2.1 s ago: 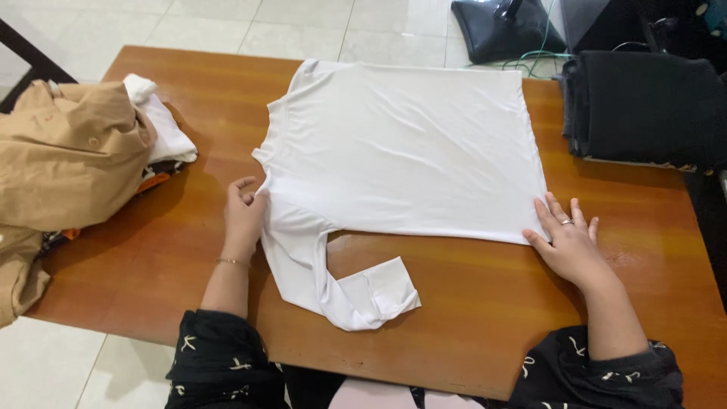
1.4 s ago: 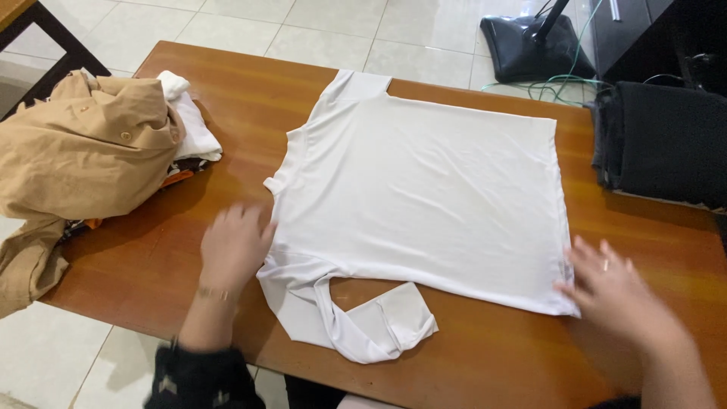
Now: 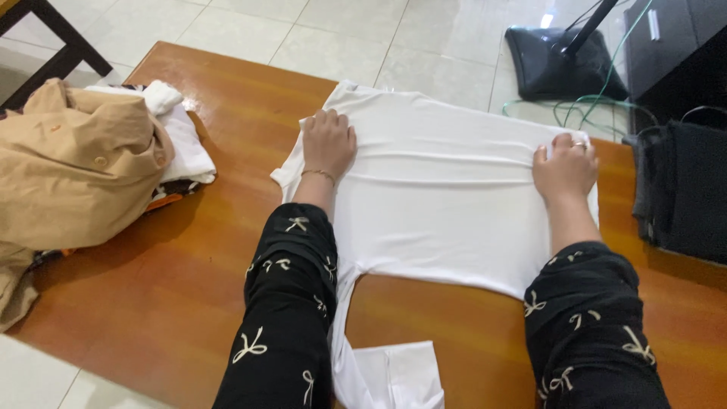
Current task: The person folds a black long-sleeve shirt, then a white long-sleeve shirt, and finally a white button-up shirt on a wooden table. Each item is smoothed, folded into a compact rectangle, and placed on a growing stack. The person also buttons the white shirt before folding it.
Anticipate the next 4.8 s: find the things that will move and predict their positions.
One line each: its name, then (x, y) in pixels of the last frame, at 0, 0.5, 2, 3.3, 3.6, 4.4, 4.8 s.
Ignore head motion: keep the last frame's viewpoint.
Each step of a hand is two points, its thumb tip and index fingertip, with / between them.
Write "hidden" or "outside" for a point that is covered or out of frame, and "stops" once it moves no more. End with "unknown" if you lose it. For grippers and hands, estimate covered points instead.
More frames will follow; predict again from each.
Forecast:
white long-sleeve shirt: (437, 191) (439, 194) (440, 209) (441, 202) (445, 212) (449, 218) (447, 225)
left hand: (352, 129)/(342, 125) (360, 220)/(342, 184) (279, 208)/(281, 189) (286, 206)/(282, 186) (308, 214)/(296, 188) (322, 361)/(313, 319) (289, 365)/(286, 355)
right hand: (544, 145)/(564, 141) (530, 251)/(561, 216) (536, 285)/(557, 247) outside (451, 363)/(444, 317) (615, 349)/(604, 329) (617, 348)/(612, 337)

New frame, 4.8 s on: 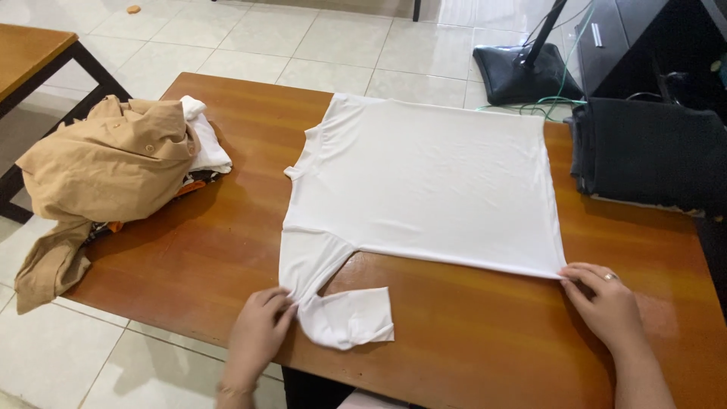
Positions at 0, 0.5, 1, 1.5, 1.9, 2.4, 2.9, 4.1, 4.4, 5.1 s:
white long-sleeve shirt: (418, 187) (422, 207) (428, 186) (428, 185) (425, 188) stops
left hand: (294, 307)/(291, 302) (244, 278)/(246, 275) (312, 190)/(297, 171) (283, 182)/(275, 190) (326, 147)/(315, 110) (302, 210)/(292, 212) (294, 209)/(283, 216) (289, 189)/(286, 188) (290, 190)/(286, 188) (294, 197)/(286, 194)
right hand: (566, 281)/(563, 273) (579, 302)/(575, 301) (558, 235)/(561, 234) (555, 244)/(554, 245) (553, 240)/(552, 243) (564, 236)/(564, 242) (565, 239)/(564, 243) (565, 241)/(566, 245) stops

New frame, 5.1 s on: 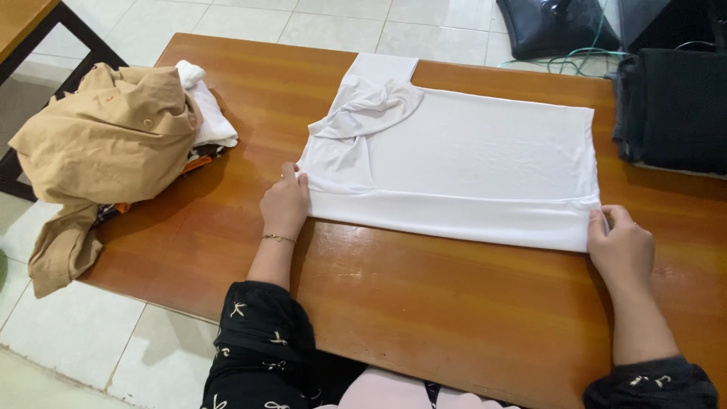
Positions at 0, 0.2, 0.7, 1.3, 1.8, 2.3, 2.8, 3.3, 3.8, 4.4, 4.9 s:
white long-sleeve shirt: (443, 165) (440, 163) (435, 196) (418, 201) (409, 182) (416, 188) (421, 191) (422, 190) (419, 193) (419, 199) (421, 188)
left hand: (303, 177)/(295, 174) (299, 180)/(287, 176) (295, 224)/(285, 214) (299, 227)/(291, 212) (303, 231)/(288, 208) (299, 229)/(290, 216) (295, 228)/(288, 225) (286, 230)/(281, 227) (275, 238)/(271, 235) (293, 232)/(290, 239) (293, 222)/(287, 219)
right hand: (598, 213)/(599, 216) (591, 213)/(596, 215) (597, 249)/(605, 247) (391, 121)/(380, 111) (419, 46)/(416, 37) (477, 12)/(478, 11) (530, 33)/(540, 28) (546, 199)/(553, 162) (562, 236)/(558, 206) (552, 250)/(557, 239) (563, 238)/(567, 227)

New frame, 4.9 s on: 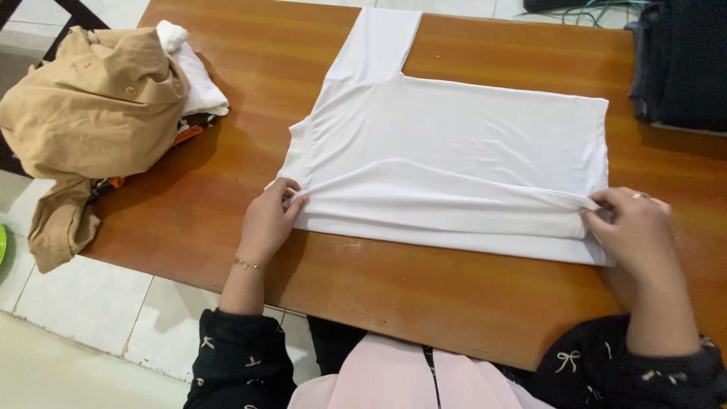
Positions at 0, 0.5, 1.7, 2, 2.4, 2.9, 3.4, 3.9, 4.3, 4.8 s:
white long-sleeve shirt: (437, 161) (434, 159) (456, 191) (459, 191) (443, 194) (438, 203) (447, 215) (450, 213) (440, 193) (438, 198)
left hand: (304, 199)/(298, 196) (281, 226)/(277, 225) (341, 82)/(333, 79) (344, 76)/(340, 76) (302, 94)/(296, 92) (283, 151)/(281, 141) (304, 35)/(295, 24) (318, 17)/(315, 15) (286, 57)/(266, 59) (335, 298)/(331, 291)
right hand: (586, 213)/(591, 201) (602, 261)/(592, 251) (601, 139)/(593, 127) (606, 135)/(602, 127) (633, 167)/(629, 162) (628, 232)/(606, 223) (618, 223)/(604, 221) (613, 221)/(601, 218) (636, 212)/(625, 203) (386, 341)/(368, 267)

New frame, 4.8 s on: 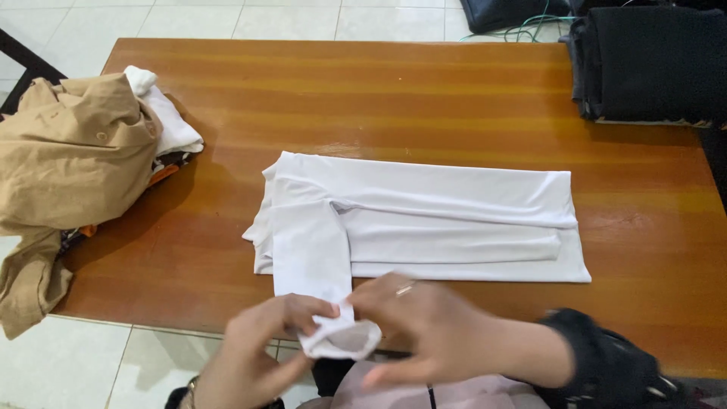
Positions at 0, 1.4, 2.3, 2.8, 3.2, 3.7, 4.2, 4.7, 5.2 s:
white long-sleeve shirt: (409, 225) (403, 226) (431, 165) (441, 172) (446, 203) (438, 191) (438, 178) (446, 152) (447, 139)
left hand: (319, 340)/(314, 333) (367, 240)/(347, 202) (400, 152)/(416, 131) (411, 294)/(405, 294) (406, 316)/(408, 312) (390, 221)/(378, 188) (448, 266)/(437, 218) (432, 243)/(432, 200) (408, 228)/(412, 211)
right hand: (374, 379)/(349, 303) (507, 250)/(501, 218) (512, 275)/(486, 257) (503, 272)/(493, 271) (516, 298)/(511, 299) (486, 224)/(494, 189) (443, 262)/(442, 215) (457, 225)/(461, 191) (480, 211)/(479, 207)

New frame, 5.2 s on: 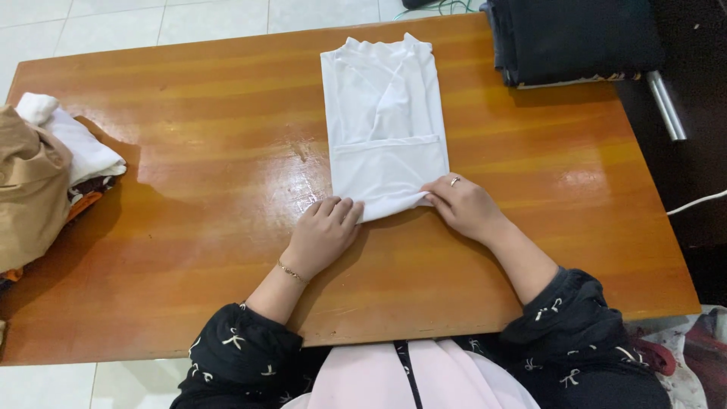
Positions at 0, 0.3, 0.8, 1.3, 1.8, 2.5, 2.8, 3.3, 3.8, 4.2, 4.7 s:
white long-sleeve shirt: (384, 128) (388, 134) (386, 131) (388, 139) (390, 140) (389, 138) (390, 140) (391, 163) (393, 172) stops
left hand: (358, 223)/(359, 206) (346, 214)/(350, 204) (347, 216)/(348, 205) (344, 219)/(350, 215) (342, 217)/(351, 215) (344, 227)/(351, 218) (348, 225)/(354, 216) (350, 254)/(350, 242) (343, 218)/(361, 189) (342, 204)/(345, 193) (342, 192)/(336, 189)
right hand: (426, 198)/(425, 194) (426, 230)/(426, 203) (447, 210)/(440, 202) (456, 215)/(446, 203) (465, 216)/(452, 204) (467, 215)/(448, 206) (467, 216)/(448, 207) (463, 235)/(445, 230) (427, 208)/(409, 191) (442, 200)/(441, 188) (447, 178)/(448, 174)

